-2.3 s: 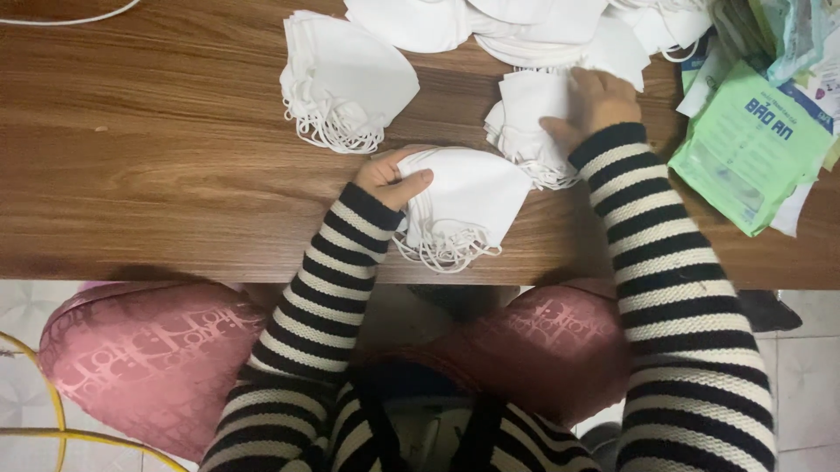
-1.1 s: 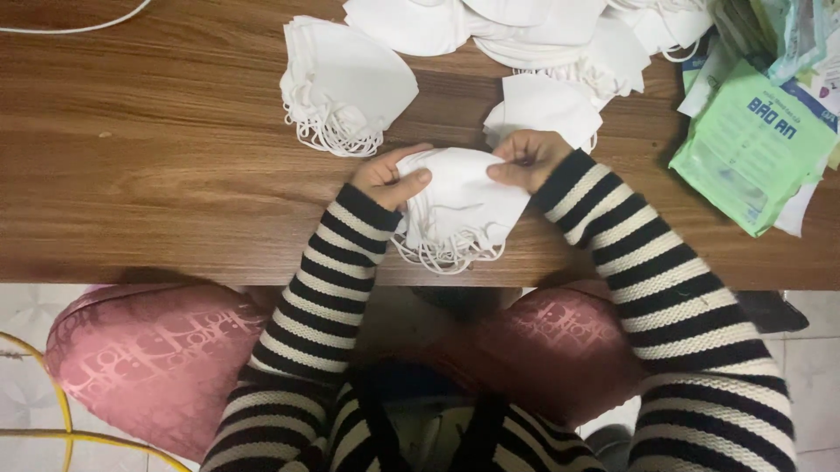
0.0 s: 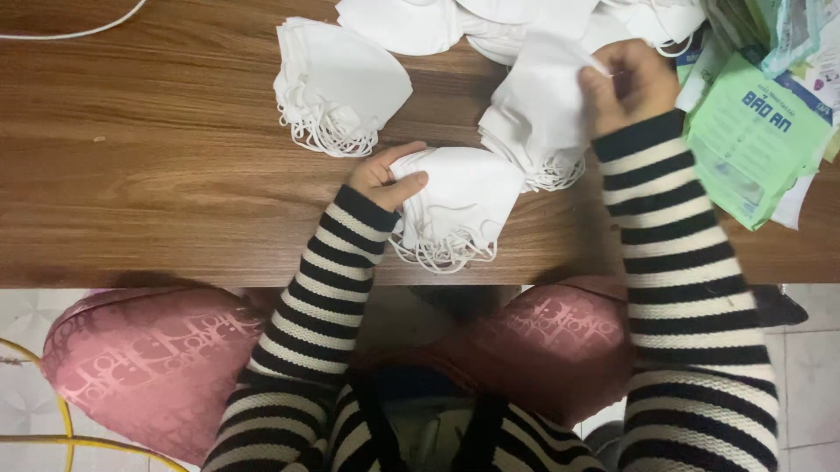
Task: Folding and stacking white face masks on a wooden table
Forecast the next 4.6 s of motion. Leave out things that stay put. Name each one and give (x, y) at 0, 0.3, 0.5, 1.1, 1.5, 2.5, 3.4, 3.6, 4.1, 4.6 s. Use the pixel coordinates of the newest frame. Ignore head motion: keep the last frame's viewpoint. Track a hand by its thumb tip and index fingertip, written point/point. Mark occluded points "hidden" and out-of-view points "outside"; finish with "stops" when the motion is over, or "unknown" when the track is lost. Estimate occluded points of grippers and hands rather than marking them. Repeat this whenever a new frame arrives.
white face mask: (551, 92) (501, 176) (475, 193) hidden hidden hidden hidden hidden hidden hidden
white face mask: hidden (535, 102) (535, 102) (528, 124) (529, 125) (472, 196) hidden hidden hidden hidden
white face mask: hidden hidden hidden hidden hidden (537, 108) (546, 110) (543, 131) (472, 198) hidden
left hand: (426, 176)/(426, 147) (425, 177)/(419, 142) (426, 178)/(418, 141) (431, 181)/(425, 142) (432, 180)/(428, 149) (432, 183)/(423, 144) (430, 183)/(437, 173) (432, 178)/(437, 169) (431, 173)/(431, 167) (420, 172)/(421, 168)
right hand: (583, 70)/(590, 71) (510, 147)/(517, 133) (481, 168)/(486, 160) (530, 126)/(558, 69) (547, 113)/(560, 94) (503, 148)/(511, 152) (570, 98)/(582, 91) (563, 121)/(576, 108) (493, 142)/(504, 127) (524, 133)/(544, 81)

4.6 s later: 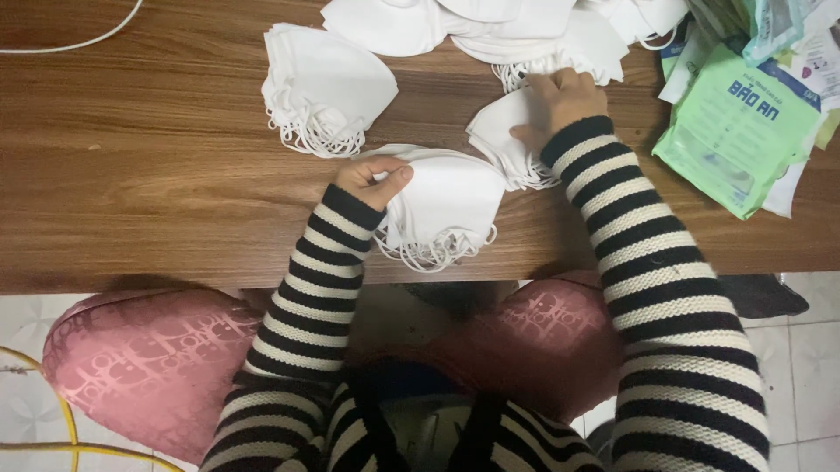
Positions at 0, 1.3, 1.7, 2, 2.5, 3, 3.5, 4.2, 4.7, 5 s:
stack of white masks: (437, 206) (433, 200) (398, 212) (398, 212) (398, 212) (398, 212) (332, 130) stops
stack of white masks: (325, 88) (325, 88) (325, 88) (325, 88) (325, 88) (325, 88) (283, 56) (262, 47) stops
bunch of white masks: (512, 128) (544, 169) (470, 184) (462, 184) (444, 183) (488, 222) (422, 166) (448, 200) (447, 200) (450, 208)
white face mask: hidden hidden hidden hidden hidden (506, 133) (515, 145) (474, 193) hidden hidden
white face mask: hidden hidden hidden hidden hidden hidden hidden (527, 123) (527, 123) (513, 145)
left hand: (409, 170)/(410, 166) (390, 155)/(395, 142) (398, 159)/(414, 145) (406, 166)/(415, 142) (401, 165)/(407, 137) (442, 189)/(456, 172) (388, 148)/(395, 129) (405, 159)/(418, 148) (419, 166)/(425, 147) (423, 174)/(432, 160)
right hand: (513, 129)/(531, 77) (558, 114)/(563, 111) (488, 140)/(492, 129) (474, 142)/(477, 133) (490, 132)/(489, 131) (508, 147)/(525, 89) (522, 134)/(540, 110) (470, 168)/(478, 160) (457, 169)/(463, 163) (513, 139)/(528, 101)

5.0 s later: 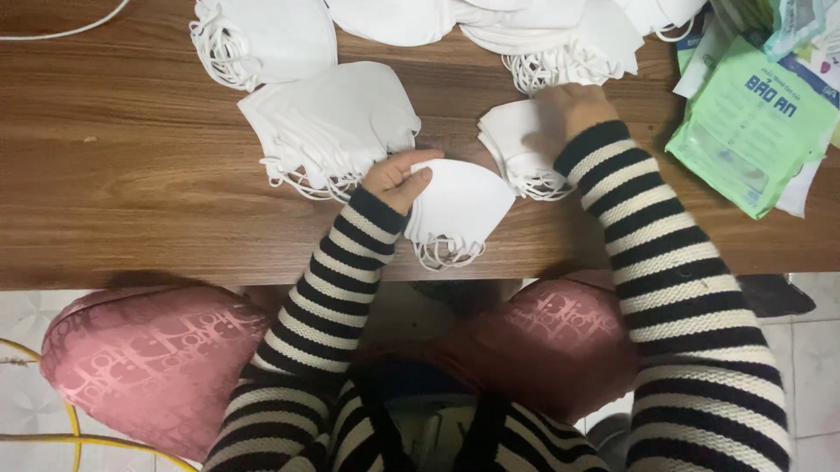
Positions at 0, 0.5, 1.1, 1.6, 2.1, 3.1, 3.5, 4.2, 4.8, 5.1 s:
white face mask: (522, 142) (523, 142) (525, 144) (532, 135) (474, 195) hidden hidden hidden hidden hidden
white face mask: hidden hidden hidden hidden (533, 123) (520, 142) (534, 139) (473, 199) hidden hidden
white face mask: hidden hidden hidden hidden hidden hidden hidden (536, 126) (517, 146) (527, 142)
left hand: (430, 171)/(440, 156) (431, 172)/(441, 159) (429, 173)/(440, 159) (427, 171)/(437, 158) (416, 157)/(428, 145) (423, 167)/(433, 148) (428, 171)/(437, 156) (420, 161)/(430, 147) (435, 175)/(437, 150) (435, 176)/(438, 153)
right hand: (522, 136)/(538, 96) (525, 148)/(540, 100) (527, 150)/(533, 103) (532, 143)/(552, 120) (474, 177)/(482, 172) (520, 143)/(529, 95) (548, 107)/(555, 104) (469, 170)/(476, 162) (521, 141)/(526, 105) (541, 117)/(543, 109)

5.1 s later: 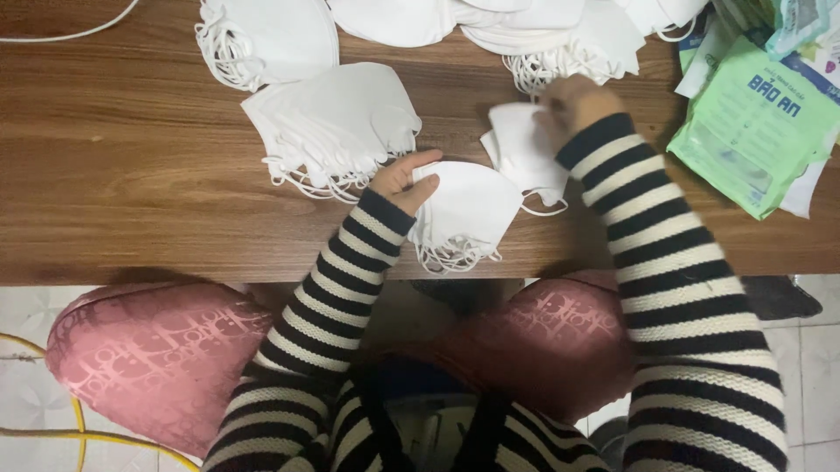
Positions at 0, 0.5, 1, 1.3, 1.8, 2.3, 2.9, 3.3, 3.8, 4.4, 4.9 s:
white face mask: (528, 144) (492, 199) (476, 208) hidden hidden hidden hidden hidden hidden hidden hidden
white face mask: hidden hidden hidden (518, 155) (543, 134) (489, 200) (478, 203) hidden hidden hidden hidden
white face mask: hidden hidden hidden hidden (504, 129) (504, 129) (504, 129) (510, 141) (523, 129) (468, 203) hidden
left hand: (436, 178)/(439, 155) (429, 170)/(431, 144) (433, 177)/(426, 136) (432, 180)/(426, 140) (440, 181)/(438, 148) (429, 173)/(423, 136) (440, 179)/(423, 132) (438, 182)/(428, 138) (441, 184)/(444, 162) (432, 167)/(437, 151) (443, 191)/(443, 153)
right hand: (541, 119)/(543, 111) (491, 172)/(498, 161) (482, 166)/(490, 156) (516, 158)/(530, 119) (558, 109)/(573, 102) (488, 174)/(496, 164) (507, 143)/(516, 131) (514, 147)/(539, 118) (550, 124)/(559, 80) (486, 187)/(480, 146) (420, 130)/(418, 89)

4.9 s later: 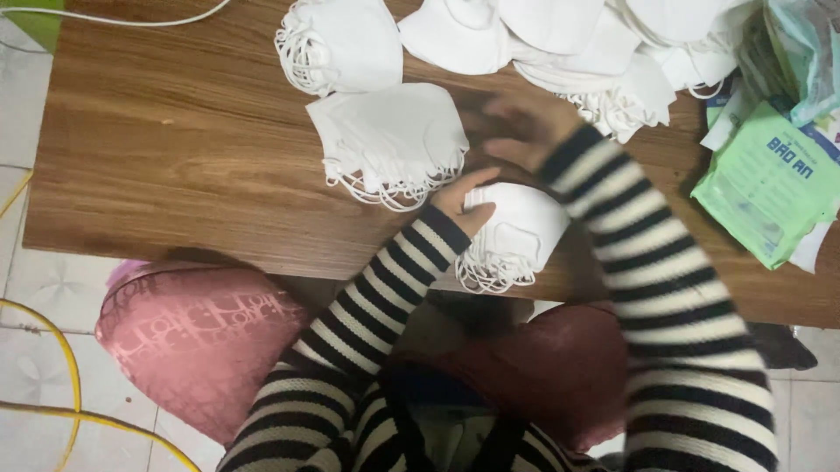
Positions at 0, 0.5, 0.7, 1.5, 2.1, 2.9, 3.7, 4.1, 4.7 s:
stack of white masks: (390, 140) (374, 155) (381, 160) (620, 123) (629, 125) stops
bunch of white masks: (509, 232) (481, 262) (488, 259) (515, 247) (513, 213) (515, 224) (483, 254) (490, 252) (512, 228)
white face mask: hidden hidden hidden hidden (634, 139) (535, 215) hidden hidden hidden
thin bunch of white masks: hidden hidden hidden (401, 133) (401, 133) (401, 133) (387, 142) (414, 153) (544, 131)
left hand: (493, 207)/(496, 172) (490, 215)/(492, 206) (496, 209)/(499, 186) (499, 215)/(511, 191) (489, 188)/(481, 168) (502, 191)/(502, 184) (492, 196)/(488, 199) (499, 191)/(496, 197) (491, 190)/(492, 181)
right hand: (485, 147)/(488, 111) (388, 156)/(404, 102) (396, 166)/(411, 122) (615, 128)/(688, 68) (616, 145)/(643, 134) (530, 198)/(533, 184) (392, 144)/(390, 104) (418, 156)/(435, 118) (545, 135)/(565, 105)

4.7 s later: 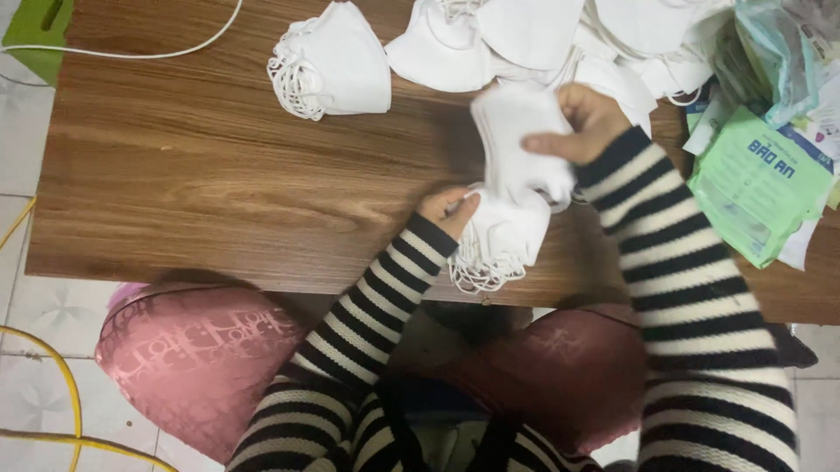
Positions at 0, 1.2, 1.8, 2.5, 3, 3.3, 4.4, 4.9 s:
bunch of white masks: (500, 236) (490, 213) (491, 213) (491, 216) (500, 215) (500, 217) (492, 215) (492, 215)
thin bunch of white masks: (522, 142) (508, 200) hidden hidden hidden hidden hidden hidden
left hand: (477, 199)/(479, 191) (455, 172)/(465, 168) (447, 174)/(456, 174) (455, 174)/(465, 173) (460, 168)/(471, 175) (471, 178)/(474, 177) (465, 189)/(459, 189) (460, 186)/(459, 182)
right hand: (524, 145)/(542, 115) (512, 187)/(528, 183) (528, 177)/(532, 167) (530, 180)/(538, 173) (532, 184)/(539, 178) (524, 188)/(532, 181) (520, 177)/(527, 167) (601, 156)/(631, 122)

